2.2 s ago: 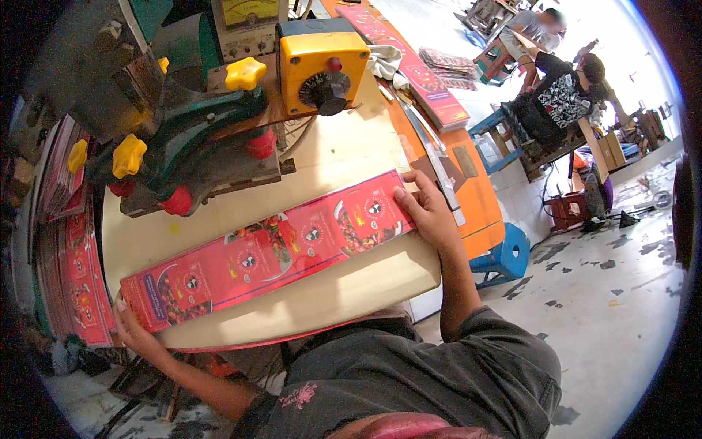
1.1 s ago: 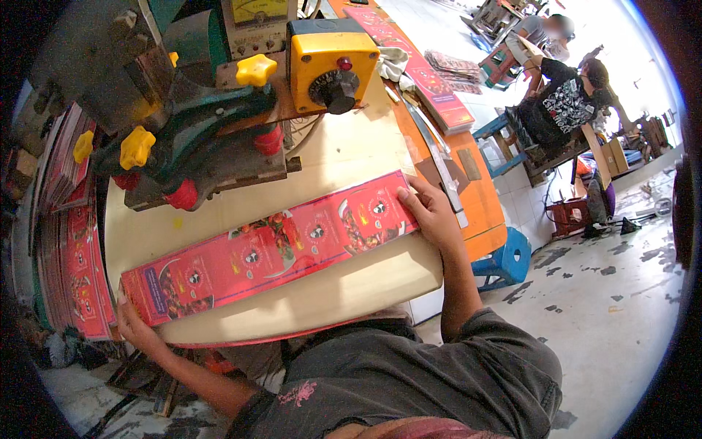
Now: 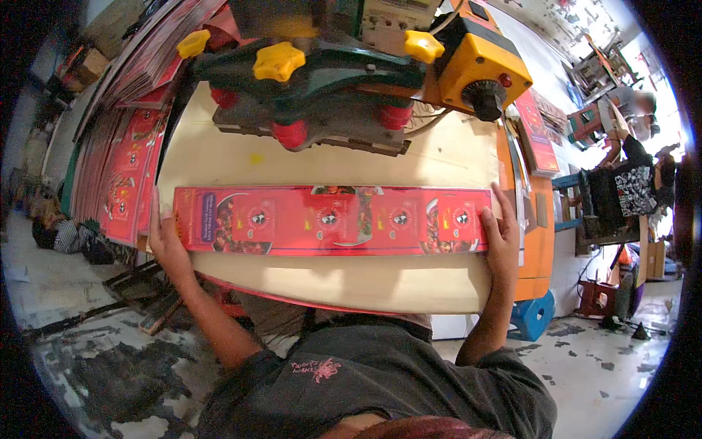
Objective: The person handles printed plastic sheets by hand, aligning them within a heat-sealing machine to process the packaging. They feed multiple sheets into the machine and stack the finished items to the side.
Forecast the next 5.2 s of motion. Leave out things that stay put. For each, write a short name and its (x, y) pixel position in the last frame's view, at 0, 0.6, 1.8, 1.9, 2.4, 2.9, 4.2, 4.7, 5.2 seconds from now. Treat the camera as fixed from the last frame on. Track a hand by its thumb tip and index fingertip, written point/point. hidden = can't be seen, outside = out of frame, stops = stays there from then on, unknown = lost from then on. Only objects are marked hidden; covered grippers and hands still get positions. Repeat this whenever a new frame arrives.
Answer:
stack of long red printed sheets: (335, 219) (328, 217) (329, 218) (329, 219) (329, 218) (329, 218) (342, 218) (348, 228) (407, 272)
left hand: (167, 210)/(164, 197) (173, 205)/(178, 196) (170, 204)/(175, 191) (170, 203)/(175, 191) (170, 204)/(174, 191) (170, 205)/(173, 192) (170, 204)/(172, 192) (174, 203)/(171, 192) (208, 212)/(204, 196)
right hand: (487, 210)/(492, 189) (492, 209)/(491, 194) (496, 207)/(487, 197) (495, 207)/(487, 197) (495, 206)/(487, 197) (495, 207)/(488, 196) (492, 213)/(491, 196) (493, 236)/(480, 220) (543, 289)/(535, 266)

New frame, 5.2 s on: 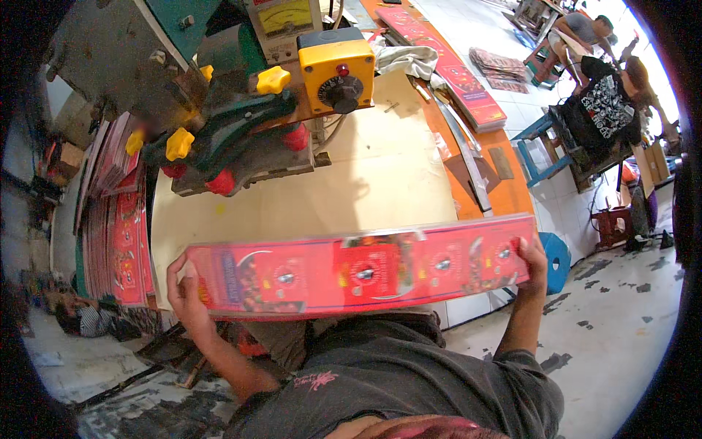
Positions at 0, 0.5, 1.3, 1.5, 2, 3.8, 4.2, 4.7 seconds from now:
stack of long red printed sheets: (362, 270) (467, 246) (510, 40) (480, 35) (450, 46) (434, 47) (423, 64) (423, 64)
left hand: (190, 266)/(186, 254) (271, 277)/(311, 223) (335, 262)/(341, 236) (340, 267)/(347, 242) (345, 269)/(351, 245) (345, 272)/(352, 249) (348, 272)/(356, 249) (337, 300)/(345, 284)
right hand: (526, 242)/(513, 221) (548, 288)/(551, 275) (555, 116)/(544, 107) (531, 82)/(521, 74) (507, 83)/(499, 80) (467, 103)/(488, 80) (467, 98)/(492, 72) (404, 219)/(423, 227)

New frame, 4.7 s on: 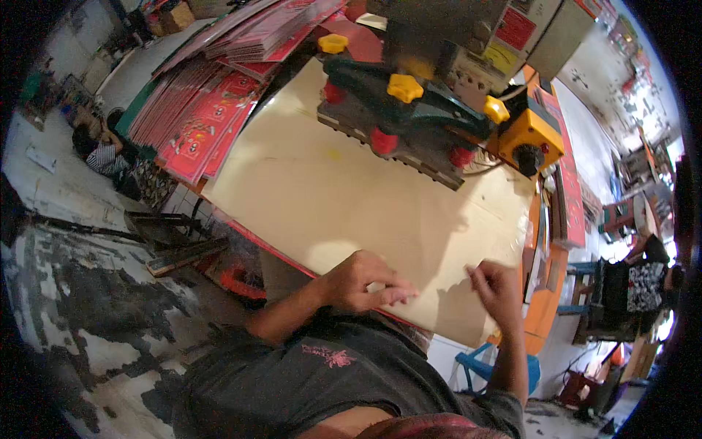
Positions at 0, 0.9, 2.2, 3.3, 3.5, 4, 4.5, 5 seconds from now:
long red printed sheet in plastic sleeve: hidden (282, 16) (270, 35) (263, 52) (253, 66) (245, 96) (204, 119) (201, 162)
left hand: (399, 297)/(412, 289) (275, 42)/(244, 26) (250, 84)/(210, 61) (218, 95)/(228, 106) (203, 132)/(212, 145) (178, 188)/(180, 182) (144, 233)/(146, 222) (148, 262)/(151, 251)
right hand: (475, 268)/(482, 284) (453, 276)/(465, 290) (453, 276)/(464, 290) (454, 276)/(464, 291) (455, 276)/(465, 291) (454, 275)/(467, 291) (455, 277)/(464, 291) (445, 296)/(450, 301)

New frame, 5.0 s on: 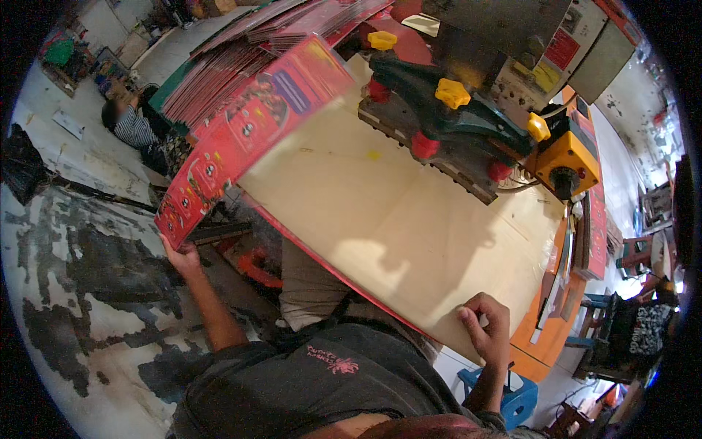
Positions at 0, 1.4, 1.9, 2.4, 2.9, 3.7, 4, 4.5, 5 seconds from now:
long red printed sheet in plastic sleeve: (228, 145) (311, 186) (320, 174) (319, 175) (324, 168) (330, 172) (335, 168) stops
left hand: (162, 238)/(166, 227) (317, 210)/(322, 197) (334, 204)/(343, 193) (337, 207)/(348, 202) (342, 203)/(352, 198) (347, 204)/(364, 201) (348, 202)/(363, 199) (341, 204)/(358, 199) (334, 202)/(356, 197)
right hand: (462, 310)/(466, 315) (387, 312)/(368, 300) (379, 290)/(362, 283) (380, 287)/(363, 279) (380, 274)/(359, 277) (380, 289)/(370, 306) (392, 285)/(378, 296) (427, 259)/(409, 275) (427, 260)/(410, 280)

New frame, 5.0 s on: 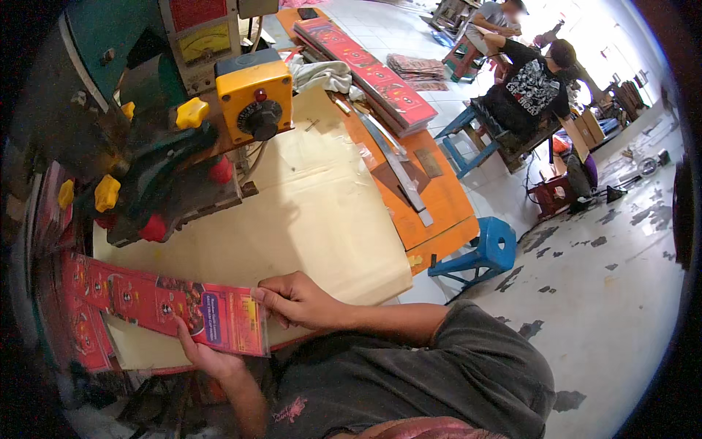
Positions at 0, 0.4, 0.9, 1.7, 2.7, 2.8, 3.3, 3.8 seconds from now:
right hand: (256, 292)/(270, 313) (256, 294)/(268, 313) (255, 319)/(268, 322) (258, 335)/(268, 329) (265, 353)/(275, 337) (267, 355)/(275, 338) (261, 342)/(270, 340) (257, 303)/(264, 311)

